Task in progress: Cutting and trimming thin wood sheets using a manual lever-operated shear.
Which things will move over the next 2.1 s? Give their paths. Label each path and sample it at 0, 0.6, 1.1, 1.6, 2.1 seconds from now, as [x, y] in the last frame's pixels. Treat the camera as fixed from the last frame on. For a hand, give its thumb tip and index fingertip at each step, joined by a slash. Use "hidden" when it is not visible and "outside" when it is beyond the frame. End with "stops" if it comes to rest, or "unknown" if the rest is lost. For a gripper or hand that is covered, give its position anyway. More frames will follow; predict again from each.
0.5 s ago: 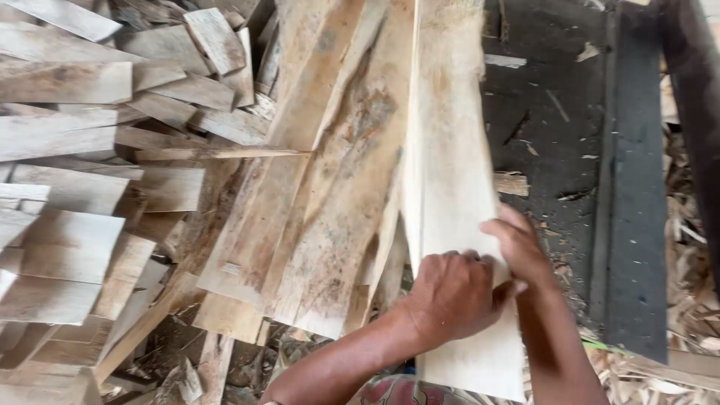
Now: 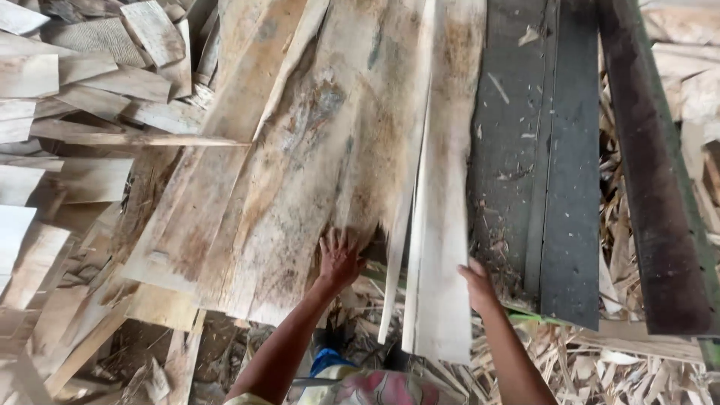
long pale wood veneer strip: [446, 158] [450, 169] [448, 167] [451, 174] [495, 184]
left hand: [369, 259]/[359, 230] [362, 250]/[358, 224] [345, 229]/[336, 206] [396, 233]/[385, 205] [399, 234]/[389, 205]
right hand: [457, 268]/[460, 260] [449, 289]/[452, 282] [456, 285]/[458, 278] [464, 291]/[466, 288] [527, 323]/[545, 320]

